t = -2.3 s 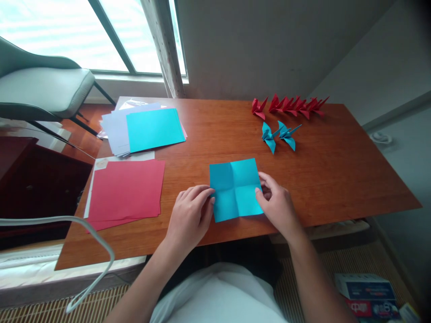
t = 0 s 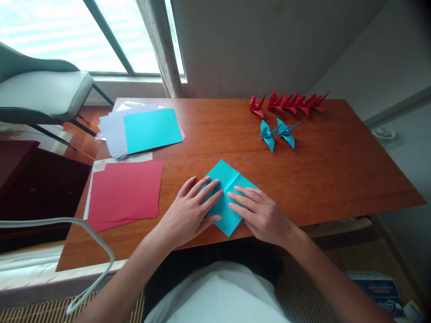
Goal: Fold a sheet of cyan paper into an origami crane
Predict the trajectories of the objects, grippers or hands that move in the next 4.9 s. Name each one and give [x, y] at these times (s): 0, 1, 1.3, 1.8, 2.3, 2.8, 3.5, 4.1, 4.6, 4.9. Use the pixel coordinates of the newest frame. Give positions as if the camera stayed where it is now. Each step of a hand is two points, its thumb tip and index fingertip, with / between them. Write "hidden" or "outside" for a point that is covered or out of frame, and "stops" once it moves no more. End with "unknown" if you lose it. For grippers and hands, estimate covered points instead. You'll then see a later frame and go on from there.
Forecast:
cyan square origami sheet: [226, 194] [223, 192] [222, 189] [223, 189] [221, 186] [220, 192] [217, 193] [221, 197] [230, 212] [228, 214]
left hand: [220, 218]/[225, 194] [204, 209]/[215, 205] [203, 207]/[208, 207] [210, 208]/[216, 188] [243, 225]/[237, 193] [243, 228]/[238, 197] [240, 229]/[233, 197] [242, 232]/[238, 200] [228, 197]/[225, 201] [228, 195]/[226, 201]
right hand: [245, 214]/[226, 208] [244, 207]/[233, 205] [248, 202]/[242, 203] [245, 190]/[240, 189] [242, 182]/[237, 175] [234, 176]/[231, 165] [233, 180]/[228, 172] [229, 185]/[224, 178] [232, 192]/[230, 195] [232, 192]/[231, 197]

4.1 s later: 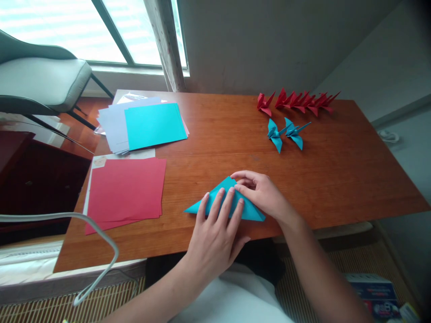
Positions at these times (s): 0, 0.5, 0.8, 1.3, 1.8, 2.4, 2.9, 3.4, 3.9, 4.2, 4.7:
cyan square origami sheet: [227, 198] [237, 215] [236, 216] [235, 219] [236, 218] [236, 218] [236, 218] [234, 210] [227, 185] [228, 185] [227, 181]
left hand: [248, 236]/[244, 202] [236, 199]/[232, 203] [236, 197]/[233, 203] [235, 197]/[233, 204] [235, 198]/[233, 203] [235, 197]/[233, 204] [236, 197]/[233, 203] [229, 192]/[228, 197] [220, 168]/[219, 173] [221, 169]/[219, 167] [242, 202]/[235, 186]
right hand: [235, 186]/[230, 179] [240, 194]/[237, 197] [239, 194]/[238, 198] [238, 195]/[238, 199] [238, 195]/[237, 198] [238, 195]/[236, 198] [238, 195]/[237, 198] [235, 190]/[234, 194] [227, 168]/[225, 170] stops

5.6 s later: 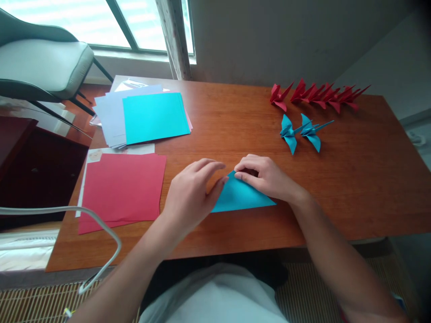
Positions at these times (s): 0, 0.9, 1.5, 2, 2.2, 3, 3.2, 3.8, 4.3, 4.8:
left hand: [229, 181]/[228, 172] [234, 181]/[232, 183] [234, 180]/[233, 182] [234, 180]/[232, 182] [234, 180]/[232, 181] [233, 179]/[231, 182] [233, 179]/[230, 182] [233, 178]/[231, 182] [232, 178]/[230, 182] [226, 176]/[226, 178]

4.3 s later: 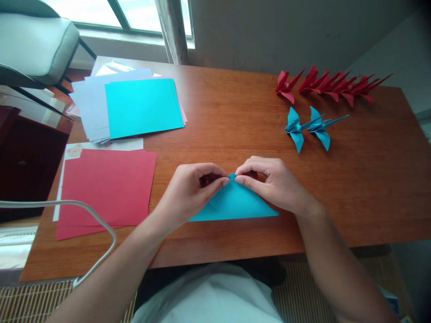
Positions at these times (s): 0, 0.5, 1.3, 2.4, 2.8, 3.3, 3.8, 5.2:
left hand: [229, 180]/[228, 184] [223, 177]/[224, 179] [220, 175]/[217, 176] [223, 175]/[223, 176] [219, 182]/[224, 179] [220, 185]/[225, 177] [219, 185]/[224, 177] [218, 188]/[229, 180]
right hand: [236, 179]/[235, 182] [234, 176]/[234, 178] [229, 174]/[230, 177] [229, 172]/[228, 175] [227, 178]/[228, 177] [227, 186]/[228, 177] [227, 180]/[229, 177] [232, 187]/[227, 182]

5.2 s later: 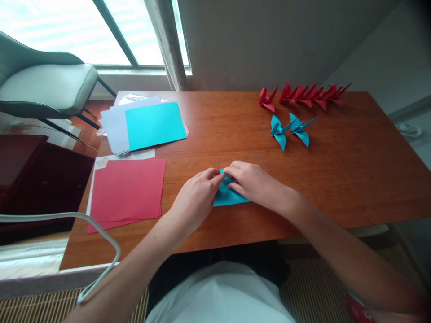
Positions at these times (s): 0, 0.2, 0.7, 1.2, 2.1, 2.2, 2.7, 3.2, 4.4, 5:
left hand: [217, 184]/[226, 178] [214, 186]/[226, 176] [221, 188]/[226, 177] [223, 197]/[226, 178] [223, 199]/[227, 182] [224, 199]/[228, 182] [223, 200]/[225, 185] [223, 200]/[225, 185] [231, 203]/[223, 182] [231, 204]/[227, 180]
right hand: [230, 183]/[225, 179] [231, 181]/[225, 180] [227, 190]/[225, 180] [228, 200]/[224, 181] [227, 202]/[223, 180] [229, 203]/[224, 181] [255, 201]/[236, 173] [240, 193]/[240, 192] [229, 191]/[230, 191] [230, 192]/[230, 191]

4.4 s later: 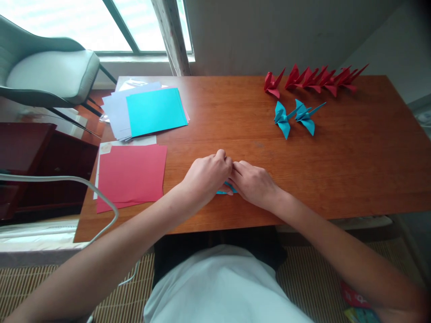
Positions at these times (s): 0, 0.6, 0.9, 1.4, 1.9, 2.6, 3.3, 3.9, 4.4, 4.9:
cyan square origami sheet: [228, 185] [226, 182] [223, 181] [222, 180] [222, 179] [225, 177] [225, 177] [227, 179] [232, 179] [256, 177]
left hand: [231, 190]/[223, 170] [230, 191]/[227, 168] [225, 191]/[226, 168] [197, 192]/[213, 164] [196, 195]/[199, 171] [237, 233]/[231, 193] [238, 233]/[231, 193] [238, 229]/[232, 192] [237, 229]/[232, 194] [236, 227]/[227, 192]
right hand: [228, 179]/[229, 179] [229, 179]/[230, 179] [229, 180]/[232, 181] [228, 180]/[234, 182] [229, 180]/[233, 182] [256, 182]/[255, 173] [262, 179]/[257, 176] [256, 186]/[257, 188] [271, 185]/[264, 181] [300, 180]/[291, 178]

